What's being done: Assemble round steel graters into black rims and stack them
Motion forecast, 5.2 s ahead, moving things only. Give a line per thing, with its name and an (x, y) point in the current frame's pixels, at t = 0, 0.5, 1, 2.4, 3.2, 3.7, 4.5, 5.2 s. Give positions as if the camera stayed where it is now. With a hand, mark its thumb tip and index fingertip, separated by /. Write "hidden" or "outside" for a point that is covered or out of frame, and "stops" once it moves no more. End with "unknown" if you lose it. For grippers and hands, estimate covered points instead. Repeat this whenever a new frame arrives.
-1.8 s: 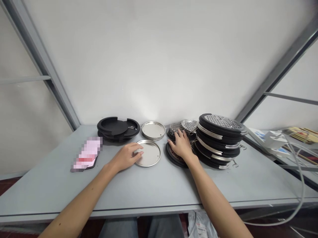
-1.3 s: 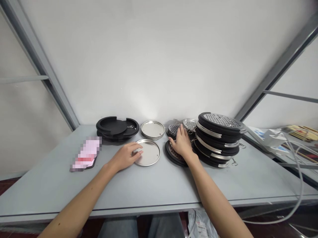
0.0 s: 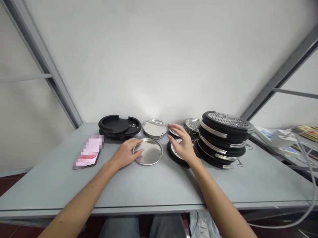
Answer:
round plain steel tray: (148, 151) (148, 152) (149, 153) (149, 153) (149, 153) (148, 154) (153, 158) (153, 157)
spiked steel grater disc: (159, 123) (156, 139) (151, 151) (150, 153) (150, 153) (149, 153) (153, 157) (153, 157)
left hand: (143, 150)/(144, 142) (138, 150)/(139, 139) (138, 148)/(143, 144) (140, 151)/(144, 147) (140, 150)/(144, 146) (140, 149)/(144, 147) (145, 174)/(149, 147) (150, 174)/(152, 145)
right hand: (170, 135)/(167, 128) (167, 139)/(163, 142) (163, 152)/(160, 155) (161, 153)/(158, 149) (162, 154)/(158, 153) (162, 155)/(158, 154) (162, 149)/(159, 147) (162, 149)/(158, 146)

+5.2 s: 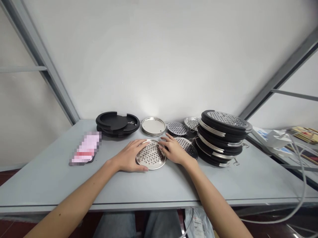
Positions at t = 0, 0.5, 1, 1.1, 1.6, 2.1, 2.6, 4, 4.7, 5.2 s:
right hand: (160, 146)/(156, 143) (158, 141)/(153, 140) (157, 144)/(152, 144) (157, 145)/(152, 144) (156, 146)/(151, 145) (156, 144)/(151, 145) (154, 143)/(152, 147) (153, 142)/(152, 137) (173, 124)/(181, 122) (174, 125)/(181, 126)

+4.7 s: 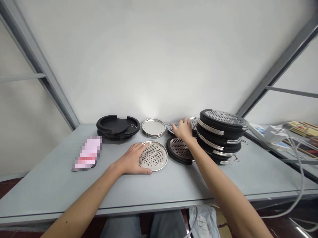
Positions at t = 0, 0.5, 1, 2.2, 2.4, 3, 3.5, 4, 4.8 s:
perforated steel grater lid: (191, 123) (191, 123) (190, 121) (187, 117) (169, 111) (156, 134) (153, 144) (152, 150) (151, 152)
right hand: (173, 124)/(181, 122) (174, 126)/(181, 126) (177, 123)/(182, 122) (171, 123)/(180, 116) (166, 124)/(167, 114) (170, 127)/(169, 121) (164, 135)/(161, 129) (162, 167)/(156, 137) (160, 169)/(156, 142)

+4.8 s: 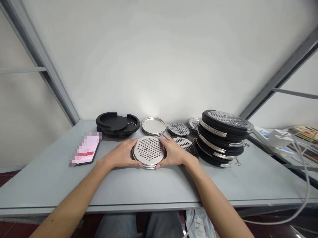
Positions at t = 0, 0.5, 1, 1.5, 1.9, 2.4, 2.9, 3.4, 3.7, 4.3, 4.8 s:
round plain steel tray: (149, 155) (148, 155) (148, 153) (148, 153) (148, 154) (148, 149) (148, 145) (148, 134) (149, 137) (149, 133) (146, 139)
perforated steel grater lid: (149, 151) (148, 152) (148, 151) (148, 151) (148, 151) (148, 145) (148, 142) (148, 130) (149, 135) (149, 130) (146, 135)
left hand: (142, 166)/(145, 139) (141, 171)/(143, 141) (141, 170)/(141, 139) (141, 168)/(142, 140) (141, 169)/(141, 140) (143, 157)/(142, 140) (142, 148)/(143, 143) (137, 139)/(137, 139) (140, 142)/(139, 131) (141, 141)/(139, 137) (141, 143)/(138, 138)
right hand: (158, 169)/(155, 141) (158, 169)/(156, 143) (156, 168)/(155, 141) (156, 167)/(154, 143) (155, 169)/(154, 141) (153, 164)/(153, 140) (156, 146)/(155, 138) (161, 138)/(158, 135) (162, 139)/(161, 134) (158, 140)/(157, 137) (158, 143)/(158, 134)

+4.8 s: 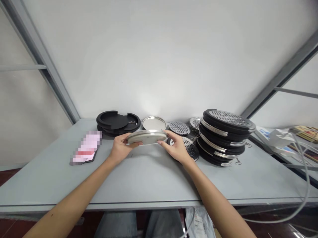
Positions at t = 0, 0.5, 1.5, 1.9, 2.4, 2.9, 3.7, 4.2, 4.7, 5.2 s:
round plain steel tray: (147, 138) (147, 140) (150, 143) (149, 146) (148, 150) (150, 151) (151, 151) (150, 151) (151, 150) (151, 147)
perforated steel grater lid: (147, 134) (147, 137) (150, 139) (149, 142) (148, 147) (150, 149) (151, 148) (150, 148) (151, 148) (151, 144)
left hand: (142, 142)/(139, 137) (142, 145)/(141, 131) (142, 148)/(147, 138) (143, 152)/(145, 137) (144, 162)/(143, 135) (145, 161)/(146, 140) (146, 158)/(144, 138) (136, 141)/(140, 132) (105, 127)/(108, 123) (90, 135)/(99, 128)
right hand: (158, 142)/(158, 133) (161, 142)/(157, 136) (164, 142)/(158, 136) (160, 146)/(154, 141) (151, 165)/(149, 148) (150, 160)/(152, 149) (154, 154)/(157, 138) (155, 153)/(157, 139) (153, 165)/(151, 142) (150, 158)/(148, 153)

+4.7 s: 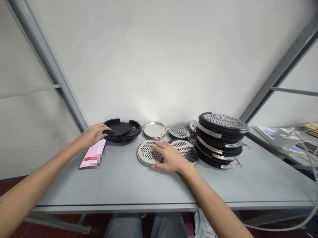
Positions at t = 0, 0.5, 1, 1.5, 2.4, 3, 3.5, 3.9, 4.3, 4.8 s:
round plain steel tray: (151, 154) (150, 151) (157, 140) (152, 141) (149, 152) (148, 154) stops
perforated steel grater lid: (151, 152) (150, 149) (157, 136) (152, 139) (149, 150) (148, 152) stops
round black rim holder: (115, 128) (110, 128) (129, 158) (142, 150) (142, 151) stops
left hand: (109, 134)/(111, 130) (96, 142)/(104, 136) (114, 171)/(125, 165) (136, 161)/(138, 156) (137, 164)/(141, 151) (136, 164)/(140, 150) (136, 166)/(140, 151) (137, 166)/(141, 151) (136, 166)/(141, 152) (138, 165)/(141, 147)
right hand: (153, 168)/(151, 146) (149, 161)/(148, 157) (170, 138)/(165, 133) (162, 147)/(157, 139) (150, 166)/(145, 161) (153, 167)/(152, 148) (153, 168)/(152, 150) (152, 168)/(151, 150) (151, 167)/(150, 148) (152, 166)/(151, 144)

